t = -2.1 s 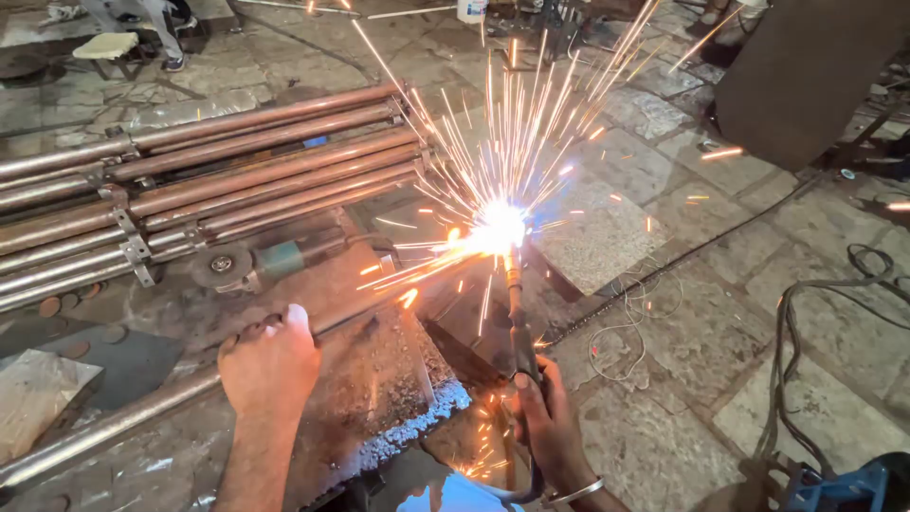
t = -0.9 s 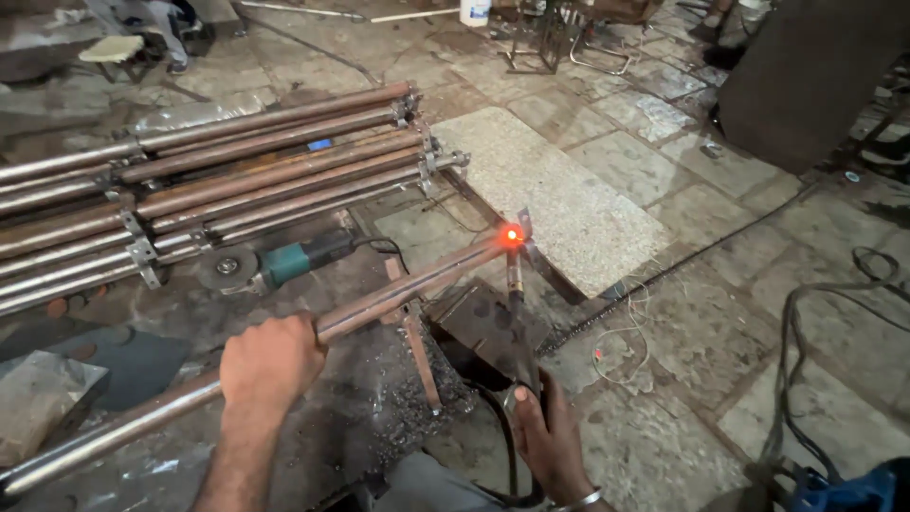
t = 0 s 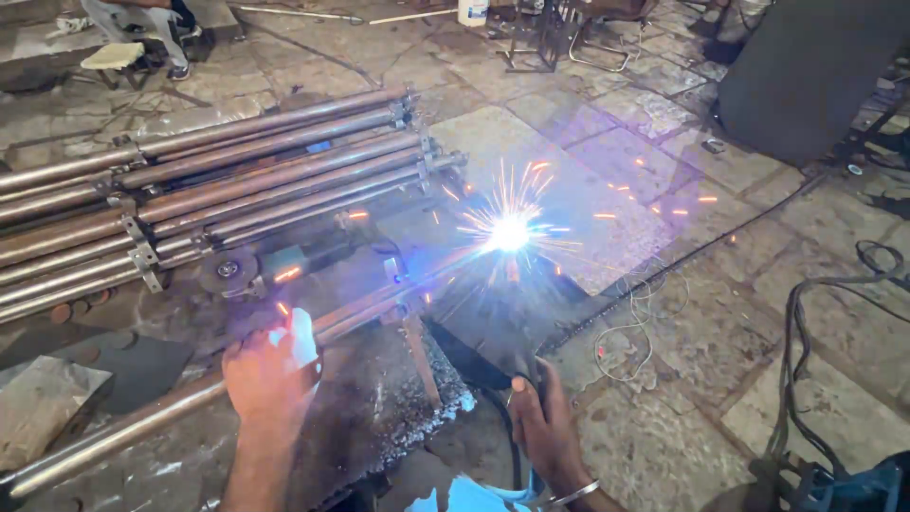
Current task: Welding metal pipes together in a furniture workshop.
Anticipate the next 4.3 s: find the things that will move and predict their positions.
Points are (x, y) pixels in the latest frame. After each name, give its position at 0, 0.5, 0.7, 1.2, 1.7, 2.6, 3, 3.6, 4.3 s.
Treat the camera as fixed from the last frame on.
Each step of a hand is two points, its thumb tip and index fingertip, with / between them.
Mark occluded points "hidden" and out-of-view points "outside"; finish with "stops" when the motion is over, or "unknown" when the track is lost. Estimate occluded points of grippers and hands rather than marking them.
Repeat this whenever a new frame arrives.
left hand: (311, 353)/(296, 318) (320, 350)/(300, 330) (300, 337)/(295, 334) (302, 336)/(294, 338) (310, 348)/(295, 339) (304, 335)/(295, 335) (300, 339)/(294, 334) (304, 341)/(295, 334) (311, 344)/(299, 339)

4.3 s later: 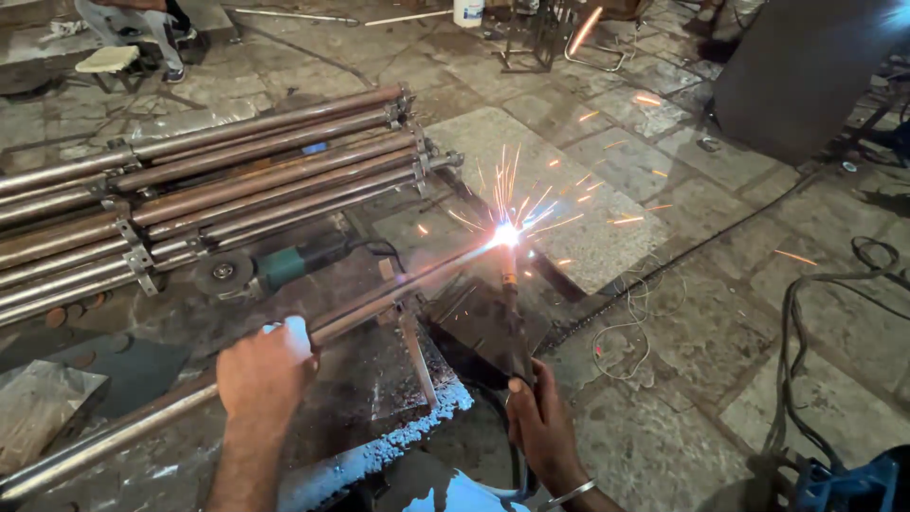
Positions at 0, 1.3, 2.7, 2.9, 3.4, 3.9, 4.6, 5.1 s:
MIG welding torch: (516, 344) (517, 347) (516, 347) (518, 346) (519, 347) (517, 348) (525, 363) (533, 362)
left hand: (306, 347)/(293, 342) (297, 344)/(292, 342) (302, 349)/(294, 342) (298, 343)/(289, 338) (294, 337)/(291, 337) (297, 344)/(290, 338) (289, 339)/(282, 338) (287, 359)/(276, 357)
right hand: (516, 381)/(519, 364) (512, 381)/(516, 364) (515, 385)/(522, 361) (513, 381)/(518, 362) (516, 381)/(518, 364) (514, 386)/(523, 364) (525, 398)/(522, 379) (534, 395)/(525, 398)

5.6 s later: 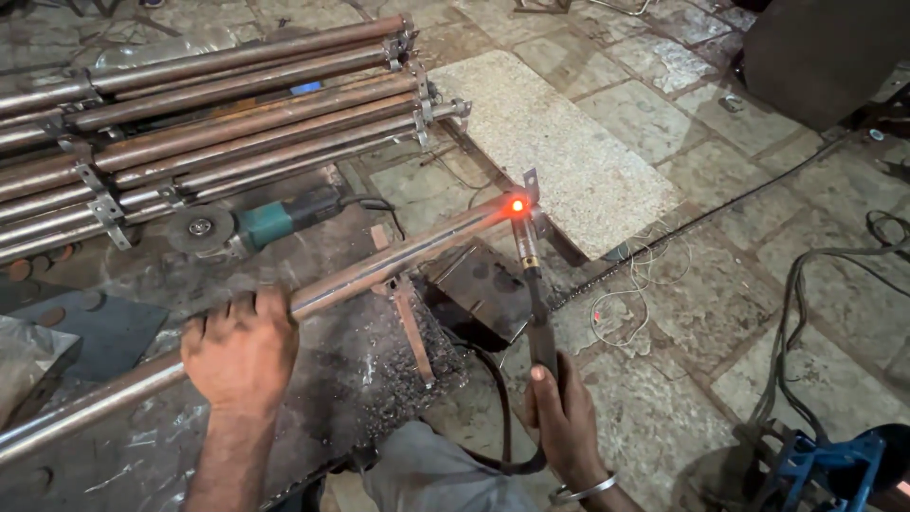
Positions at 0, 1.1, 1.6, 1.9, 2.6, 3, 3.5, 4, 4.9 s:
left hand: (271, 296)/(265, 306) (281, 306)/(271, 309) (269, 292)/(269, 296) (277, 291)/(270, 299) (270, 306)/(274, 306) (278, 304)/(274, 305) (282, 322)/(272, 314) stops

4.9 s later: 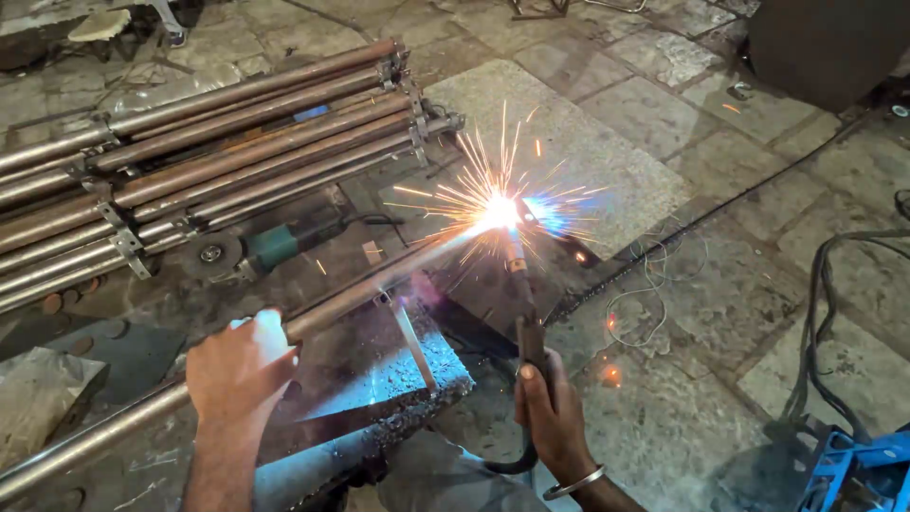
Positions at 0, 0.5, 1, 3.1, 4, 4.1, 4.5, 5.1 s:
long steel pipe with end bracket: (263, 348) (261, 348) (261, 346) outside (49, 417) (49, 428) (56, 415) (40, 423)
MIG welding torch: (530, 334) (534, 335) (531, 330) hidden hidden hidden (506, 353) (496, 330)
left hand: (285, 345)/(271, 336) (290, 339)/(271, 335) (288, 347)/(272, 333) (270, 301)/(266, 300) (194, 361)/(164, 351) (199, 374)/(162, 361) (176, 361)/(154, 361) (174, 364)/(156, 369)

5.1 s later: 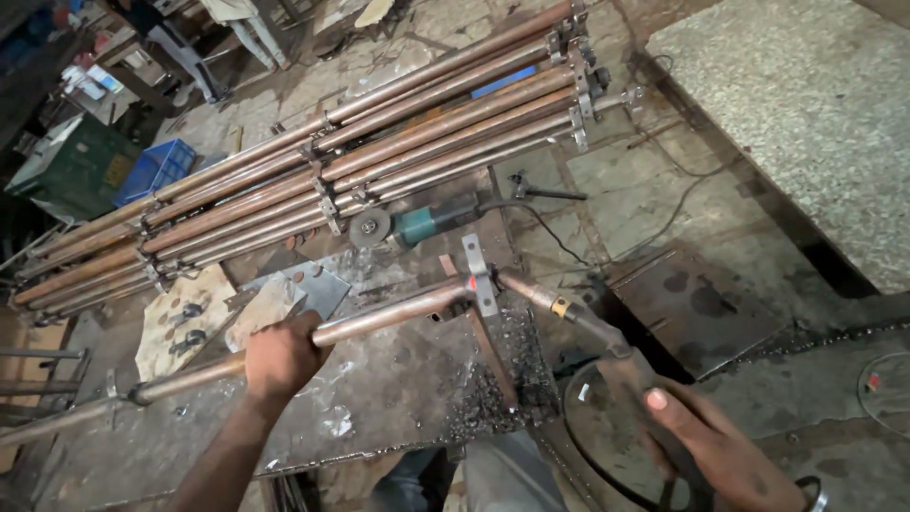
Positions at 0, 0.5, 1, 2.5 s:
long steel pipe with end bracket: (249, 360) (247, 363) (258, 361) (266, 354)
left hand: (329, 331)/(318, 333) (327, 332)/(320, 328) (334, 332)/(325, 325) (342, 328)/(330, 316)
right hand: (651, 386)/(638, 398) (648, 371)/(647, 411) (651, 372)/(638, 383) (648, 377)/(631, 368)

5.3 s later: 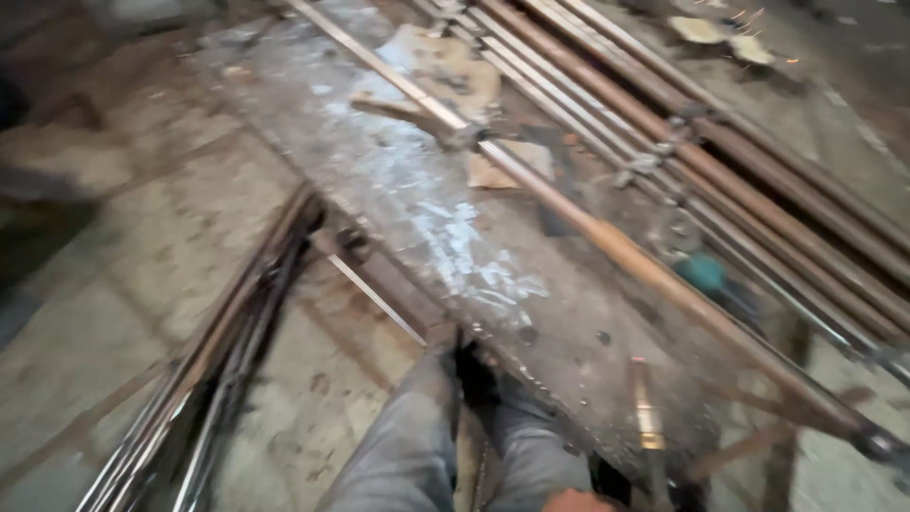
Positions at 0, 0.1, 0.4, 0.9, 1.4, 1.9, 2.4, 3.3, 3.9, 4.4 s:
MIG welding torch: hidden outside outside (828, 445) (852, 481) (867, 426) (860, 481) outside (811, 472) outside
left hand: outside/(640, 508) outside outside outside outside outside/(551, 511) outside (558, 511)/(549, 509) outside outside

